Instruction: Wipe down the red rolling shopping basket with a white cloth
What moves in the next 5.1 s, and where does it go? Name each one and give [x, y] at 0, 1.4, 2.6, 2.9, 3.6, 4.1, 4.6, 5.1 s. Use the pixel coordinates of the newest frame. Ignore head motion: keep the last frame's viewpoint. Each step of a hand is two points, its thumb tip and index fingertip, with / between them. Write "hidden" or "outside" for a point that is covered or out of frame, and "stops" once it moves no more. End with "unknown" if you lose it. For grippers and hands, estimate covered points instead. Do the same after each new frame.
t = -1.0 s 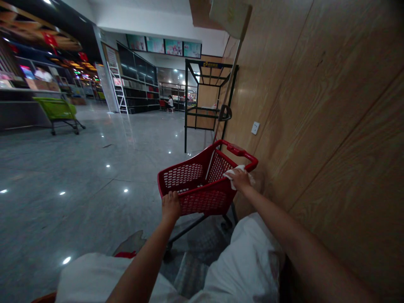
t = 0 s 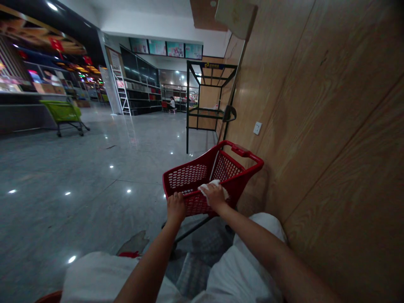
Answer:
red rolling shopping basket: [208, 184] [208, 185] [211, 186] [213, 186] [209, 184] [203, 185] [197, 182] [189, 182]
white cloth: [210, 189] [204, 195] [228, 184] [192, 201] [211, 191] [245, 178] [234, 178] [228, 178]
left hand: [180, 200]/[181, 197] [180, 202]/[181, 199] [180, 200]/[180, 197] [184, 202]/[183, 197] [183, 200]/[180, 197] [162, 194]/[165, 190] [210, 177]/[209, 173] [225, 185]/[220, 179]
right hand: [205, 191]/[199, 187] [202, 195]/[195, 191] [225, 185]/[221, 181] [186, 199]/[182, 194] [208, 191]/[203, 187] [248, 178]/[238, 172] [234, 178]/[229, 171] [227, 180]/[219, 174]

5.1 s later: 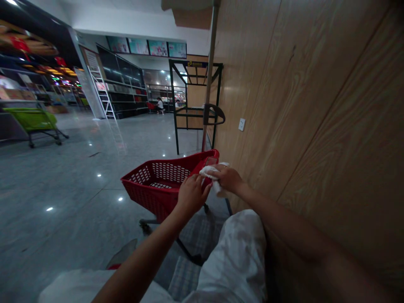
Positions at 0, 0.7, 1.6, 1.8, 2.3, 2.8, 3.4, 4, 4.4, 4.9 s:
red rolling shopping basket: [174, 185] [168, 187] [170, 187] [170, 187] [172, 181] [173, 178] [165, 179] stops
white cloth: [214, 177] [199, 176] [208, 171] [215, 166] [211, 168] [206, 170] [188, 187] [185, 185] [189, 183] [189, 183]
left hand: [210, 185]/[206, 179] [202, 191]/[195, 187] [205, 190]/[198, 184] [205, 191]/[199, 186] [190, 193]/[188, 188] [165, 178]/[164, 169] [177, 167]/[173, 173] [176, 168]/[179, 166] [180, 168]/[174, 175] [178, 170]/[174, 176]
right hand: [213, 179]/[205, 174] [201, 178]/[191, 176] [211, 173]/[200, 168] [217, 166]/[209, 161] unknown

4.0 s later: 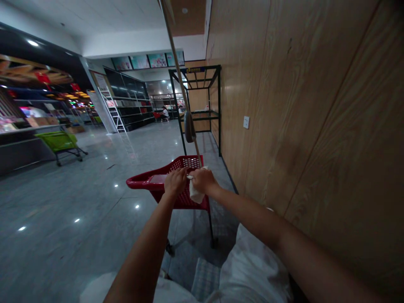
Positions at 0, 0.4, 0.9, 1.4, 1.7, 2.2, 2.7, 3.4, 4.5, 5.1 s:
red rolling shopping basket: [177, 182] [177, 183] [178, 183] [178, 182] [178, 182] [174, 184] [177, 188] [179, 190] [192, 193] [193, 192]
white cloth: [196, 188] [200, 186] [199, 186] [198, 182] [196, 184] [207, 193] [196, 188] [188, 197] [194, 198] [222, 196]
left hand: [186, 172]/[188, 170] [190, 172]/[185, 179] [188, 174]/[185, 180] [186, 174]/[183, 180] [182, 175]/[182, 180] [184, 180]/[184, 186] [164, 185]/[162, 194] [181, 190]/[179, 194] [183, 190]/[183, 197] [180, 191]/[179, 198]
right hand: [192, 180]/[189, 178] [192, 175]/[194, 177] [195, 179]/[194, 176] [191, 181]/[193, 177] [197, 188]/[192, 181] [212, 193]/[206, 181] [195, 187]/[187, 179] [185, 192]/[179, 188] [191, 204]/[186, 186] [218, 196]/[215, 191]

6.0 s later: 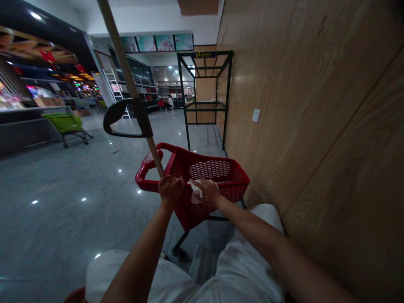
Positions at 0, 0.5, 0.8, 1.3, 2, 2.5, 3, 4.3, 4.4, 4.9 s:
white cloth: [196, 191] [217, 191] [209, 190] [213, 191] [203, 192] [205, 193] [212, 193] [224, 194] [206, 193] [227, 194]
left hand: [181, 178]/[181, 186] [181, 179]/[180, 186] [190, 183]/[189, 187] [189, 184]/[188, 187] [187, 183]/[186, 187] [183, 183]/[184, 187] [186, 184]/[185, 186] [188, 183]/[189, 187] stops
right hand: [196, 194]/[193, 181] [216, 190]/[214, 183] [207, 189]/[203, 181] [213, 190]/[211, 184] [205, 190]/[201, 184] [202, 192]/[198, 183] [214, 192]/[210, 186] [219, 192]/[218, 186] [204, 192]/[202, 185] [227, 194]/[223, 187]

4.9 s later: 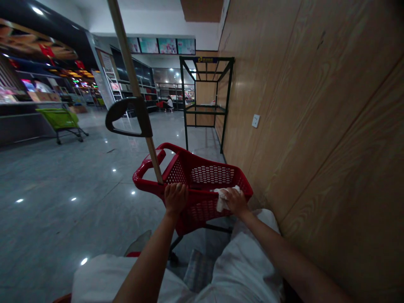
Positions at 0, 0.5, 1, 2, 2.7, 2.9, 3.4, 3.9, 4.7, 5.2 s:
white cloth: [224, 198] [199, 196] [224, 197] [214, 195] [205, 192] [204, 196] [241, 195] [204, 195] [208, 191] [237, 196]
left hand: [186, 188]/[186, 190] [188, 187]/[188, 191] [190, 188]/[191, 191] [190, 188]/[190, 188] [190, 187]/[191, 190] [191, 188]/[191, 190] stops
right hand: [224, 198]/[220, 191] [200, 196]/[197, 188] [228, 197]/[222, 190] [218, 197]/[213, 189] [196, 193]/[192, 185] [208, 196]/[202, 188] [238, 195]/[236, 188] [207, 198]/[202, 188] [197, 195]/[193, 185] [238, 196]/[234, 189]

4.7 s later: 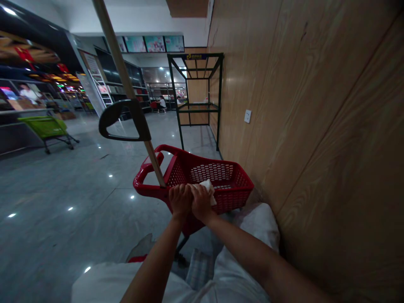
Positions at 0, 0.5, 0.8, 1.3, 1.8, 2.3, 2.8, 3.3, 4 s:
red rolling shopping basket: [195, 186] [196, 187] [195, 186] [195, 187] [193, 186] [190, 183] [177, 178] [171, 180] [173, 180]
white cloth: [205, 190] [235, 192] [224, 192] [224, 194] [207, 193] [226, 192] [213, 198] [194, 210] [202, 205]
left hand: [189, 189]/[190, 189] [189, 189]/[191, 191] [189, 189]/[191, 190] [188, 190]/[190, 190] [189, 188]/[189, 191] [187, 189]/[182, 185] [185, 190]/[178, 184] [180, 193]/[179, 199] [178, 194]/[179, 192]
right hand: [194, 194]/[190, 185] [236, 192]/[231, 185] [221, 192]/[215, 187] [221, 195]/[216, 187] [203, 192]/[200, 186] [228, 192]/[222, 185] [214, 196]/[209, 190] [197, 215]/[188, 212] [199, 206]/[195, 204]

